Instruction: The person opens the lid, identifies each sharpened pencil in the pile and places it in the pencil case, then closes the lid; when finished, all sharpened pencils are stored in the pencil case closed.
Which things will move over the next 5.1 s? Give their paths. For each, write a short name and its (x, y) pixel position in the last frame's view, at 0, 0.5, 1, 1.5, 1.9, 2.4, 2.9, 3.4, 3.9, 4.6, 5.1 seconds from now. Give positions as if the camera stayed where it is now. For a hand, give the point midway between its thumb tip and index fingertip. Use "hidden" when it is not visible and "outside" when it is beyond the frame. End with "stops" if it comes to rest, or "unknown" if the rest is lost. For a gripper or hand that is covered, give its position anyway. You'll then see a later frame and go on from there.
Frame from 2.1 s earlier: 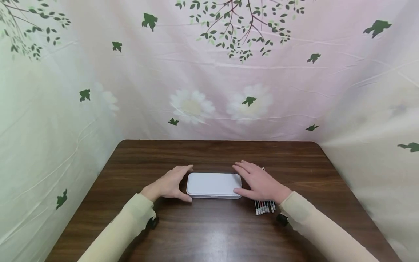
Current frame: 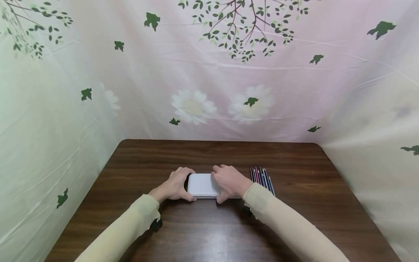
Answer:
white hinged pencil case: (211, 186) (214, 185) (214, 185) (216, 184) (216, 182) (216, 176) stops
right hand: (218, 190) (219, 188) (219, 182) (222, 179) (224, 170) (238, 155) (240, 159) (241, 159) (246, 160) (275, 181) (277, 186)

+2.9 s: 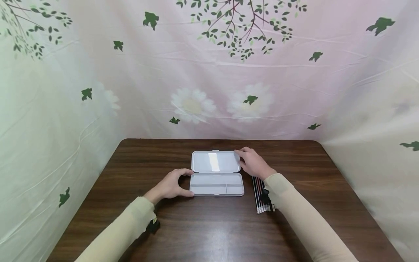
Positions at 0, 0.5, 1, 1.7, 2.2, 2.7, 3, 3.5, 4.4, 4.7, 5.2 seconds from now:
short teal pencil: (273, 187) (273, 187) (273, 187) (273, 187) (273, 188) (278, 188) (278, 187) (281, 182) (264, 176) (249, 178) (224, 183)
right hand: (240, 157) (240, 158) (246, 158) (275, 178) (277, 184) (282, 186) (284, 187) (287, 184) (267, 177) (251, 180) (227, 185)

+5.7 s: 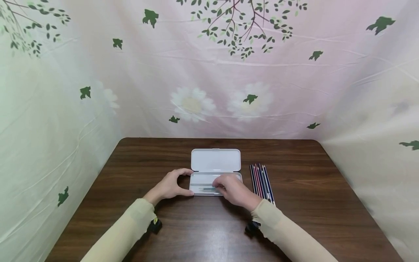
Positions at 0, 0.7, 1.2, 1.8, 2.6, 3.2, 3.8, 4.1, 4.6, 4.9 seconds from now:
right hand: (217, 190) (212, 191) (218, 188) (251, 182) (276, 184) (275, 186) (278, 187) (279, 188) (282, 189) (283, 189)

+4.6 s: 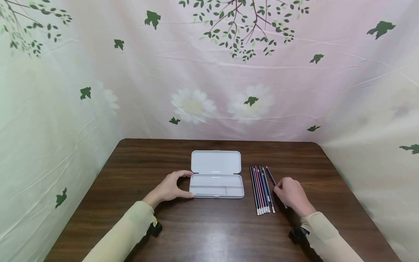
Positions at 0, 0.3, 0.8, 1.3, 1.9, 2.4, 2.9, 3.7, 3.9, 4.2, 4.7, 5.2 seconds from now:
long navy and silver pencil: (276, 186) (278, 186) (277, 181) (259, 175) (234, 176) (220, 179) (217, 182) stops
right hand: (283, 192) (284, 191) (282, 185) (264, 178) (241, 179) (228, 180) (224, 183) (224, 184) (233, 184) (245, 183) (266, 183) (272, 187)

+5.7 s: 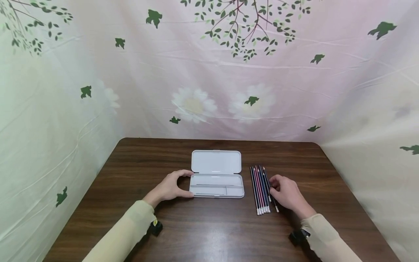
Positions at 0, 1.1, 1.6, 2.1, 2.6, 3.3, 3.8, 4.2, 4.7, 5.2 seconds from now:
long dark blue striped pencil: (271, 190) (277, 186) (275, 182) (266, 177) (253, 176) (233, 177) (222, 178) (217, 181) stops
right hand: (275, 187) (281, 187) (279, 182) (271, 179) (257, 179) (236, 180) (226, 181) (222, 182) (220, 182) (230, 180)

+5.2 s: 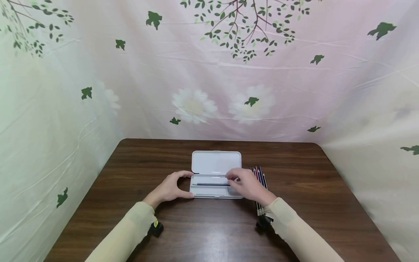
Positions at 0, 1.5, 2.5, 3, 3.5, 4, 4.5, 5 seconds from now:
short black pencil: (267, 187) (267, 187) (270, 186) (271, 186) (273, 185) (275, 183) (275, 179) (262, 179)
right hand: (230, 181) (272, 187) (275, 187) (277, 186) (278, 187) (282, 185) (279, 182) (267, 181)

